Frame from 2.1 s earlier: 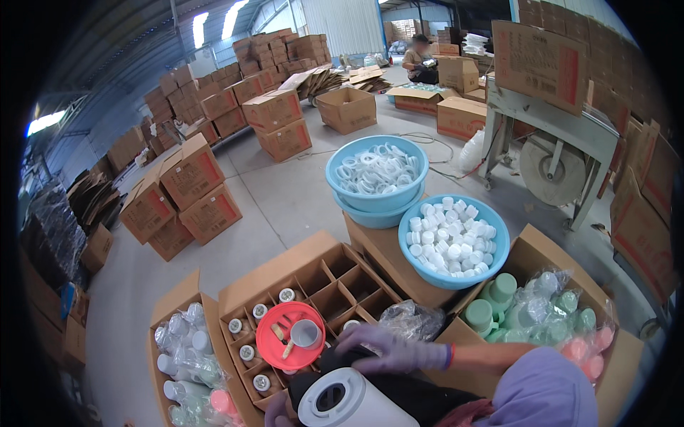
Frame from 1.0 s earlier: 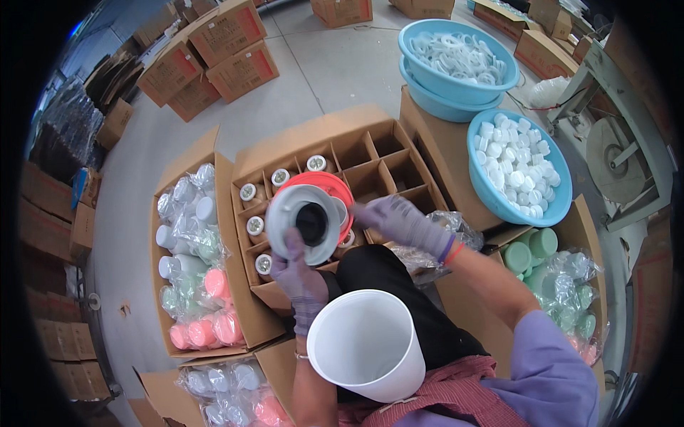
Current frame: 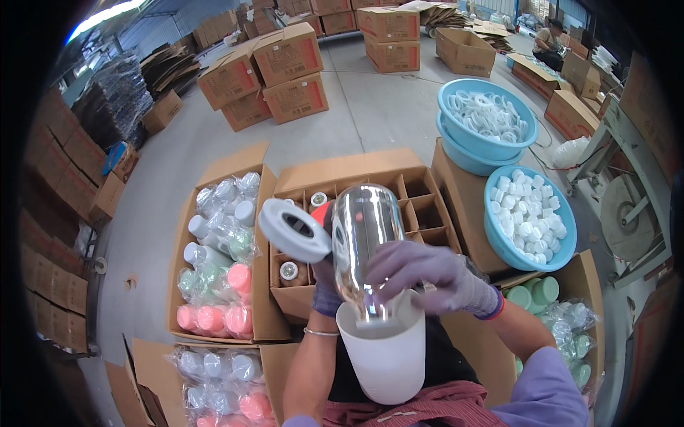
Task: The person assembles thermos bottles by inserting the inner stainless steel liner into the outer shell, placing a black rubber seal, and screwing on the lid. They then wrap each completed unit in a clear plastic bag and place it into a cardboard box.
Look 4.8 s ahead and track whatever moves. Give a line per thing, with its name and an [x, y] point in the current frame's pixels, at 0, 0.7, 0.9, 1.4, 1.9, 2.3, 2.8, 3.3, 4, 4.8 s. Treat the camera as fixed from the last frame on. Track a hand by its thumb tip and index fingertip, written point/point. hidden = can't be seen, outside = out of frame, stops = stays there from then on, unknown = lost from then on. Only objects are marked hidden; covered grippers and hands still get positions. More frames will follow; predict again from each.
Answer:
white thermos shell with handle: [383, 350] [383, 350] [383, 350] [381, 355] [383, 366] [445, 360] [414, 394] [419, 348] [421, 336] [405, 376]
gray thermos base with black center: [295, 230] [311, 257] [347, 233] [372, 304] [374, 324] [484, 317] [442, 378] [481, 326] [478, 303] [425, 347]
silver thermos liner: [368, 251] [371, 320] [371, 320] hidden hidden hidden hidden hidden hidden hidden
left hand: [326, 234]/[350, 221] [288, 270]/[304, 252] [350, 270]/[332, 221] [358, 326]/[367, 297] [366, 340]/[364, 310] [393, 356]/[391, 345] [395, 357]/[409, 359] [370, 328]/[379, 318] [375, 330]/[377, 314] [374, 354]/[376, 346]
right hand: [407, 309]/[378, 279] [355, 295]/[339, 258] [351, 256]/[353, 207] [385, 270]/[368, 270] [367, 310]/[350, 297] [477, 302]/[454, 285] [445, 406]/[401, 371] [482, 324]/[442, 287] [460, 279]/[436, 269] [445, 357]/[423, 357]

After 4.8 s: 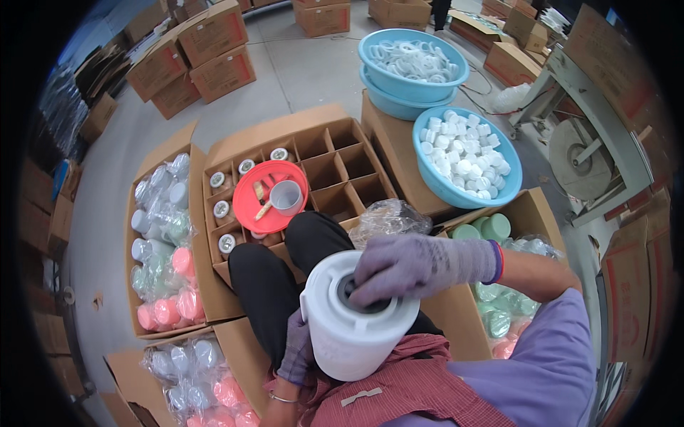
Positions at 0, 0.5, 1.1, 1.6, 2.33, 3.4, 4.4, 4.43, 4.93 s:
white thermos shell with handle: [356, 331] [363, 333] [238, 244] [232, 247] [182, 271] [197, 257] [324, 322] stops
gray thermos base with black center: [358, 294] [368, 307] hidden hidden hidden hidden hidden hidden hidden
gray cup lid: [285, 196] [285, 196] [285, 196] [285, 196] [283, 195] [242, 240] [284, 263] stops
white stopper: hidden hidden [461, 155] [300, 218] [213, 234] hidden hidden hidden hidden
clear plastic bag: [390, 222] [390, 222] [390, 222] [390, 222] [390, 222] [390, 222] [390, 222] [384, 231] [280, 123]
left hand: [321, 312]/[323, 304] [316, 325]/[307, 279] [216, 293]/[215, 301] [229, 300]/[232, 306] [200, 323]/[197, 306] [202, 300]/[203, 293] [265, 347]/[270, 324] [255, 346]/[259, 323] [246, 175]/[256, 173]
right hand: [384, 302]/[356, 304] [371, 319]/[387, 302] [445, 166]/[453, 153] [300, 246]/[295, 191] [289, 198]/[293, 173] [272, 265]/[242, 272] [365, 207]/[370, 185] [375, 213]/[380, 193] [335, 102]/[339, 107]

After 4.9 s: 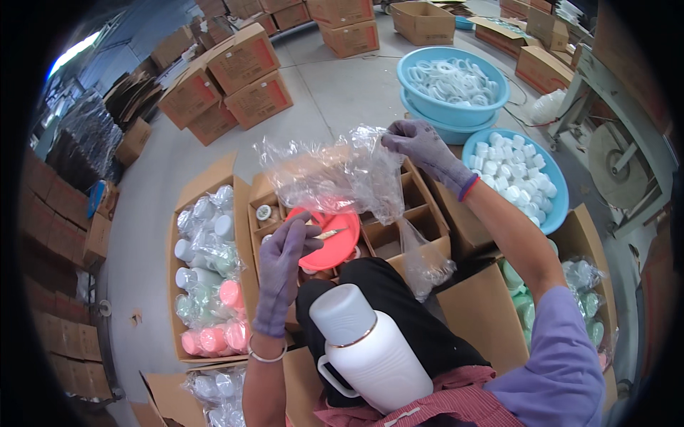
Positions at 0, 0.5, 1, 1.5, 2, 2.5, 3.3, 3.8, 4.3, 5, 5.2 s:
white thermos shell with handle: [376, 363] [376, 363] [376, 363] [376, 363] [376, 363] [376, 363] [473, 356] [588, 229] [553, 247] stops
gray cup lid: [343, 315] [343, 315] [343, 315] [343, 315] [343, 315] [343, 315] [564, 230] [608, 200] [561, 234] stops
clear plastic bag: [333, 176] [294, 190] [257, 190] [316, 208] [337, 228] [360, 307] [485, 371] [592, 226] [556, 244] stops
green thermos shell with handle: [534, 262] [534, 262] [534, 262] [534, 262] [534, 262] [534, 262] [534, 262] [534, 262] [534, 262] [567, 256] [490, 243]
green cup lid: [544, 251] [544, 251] [544, 251] [544, 251] [544, 251] [544, 251] [544, 251] [544, 251] [544, 251] [603, 242] [569, 231]
left hand: [298, 225]/[307, 218] [350, 215]/[357, 204] [286, 217]/[279, 208] [309, 215]/[286, 190] [325, 249]/[328, 242] [364, 395]/[346, 381] outside/[452, 425] [421, 343]/[435, 338] [413, 338]/[427, 334] [454, 319]/[464, 305] [420, 274]/[438, 253]
right hand: [384, 140]/[387, 144] [354, 196]/[360, 166] [347, 224]/[347, 184] [324, 232]/[322, 230] [377, 228]/[366, 215] [432, 370]/[430, 360] [492, 335]/[477, 332] [584, 241]/[590, 234] [551, 267]/[555, 266] [569, 286]/[567, 277] [545, 306]/[539, 274]

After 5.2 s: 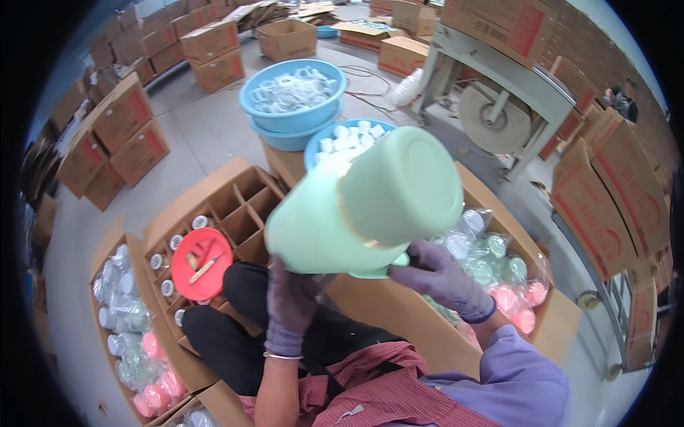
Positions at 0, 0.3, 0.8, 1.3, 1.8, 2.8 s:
green thermos shell with handle: [326, 222] [202, 293] [267, 360] [275, 360] [271, 359] [262, 368]
green cup lid: [404, 184] [302, 287] [215, 250] [204, 256] stops
green thermos base with black center: hidden hidden [230, 328] [234, 322] [220, 318] [148, 292]
left hand: [272, 270]/[288, 247] [143, 328]/[146, 305] [191, 333]/[205, 336] [200, 335]/[210, 314] [185, 342]/[193, 325] [144, 296]/[147, 291]
right hand: [397, 262]/[385, 235] [322, 304]/[306, 244] [226, 267]/[210, 223] [249, 333]/[215, 298] [255, 311]/[221, 281] [214, 290]/[195, 277]

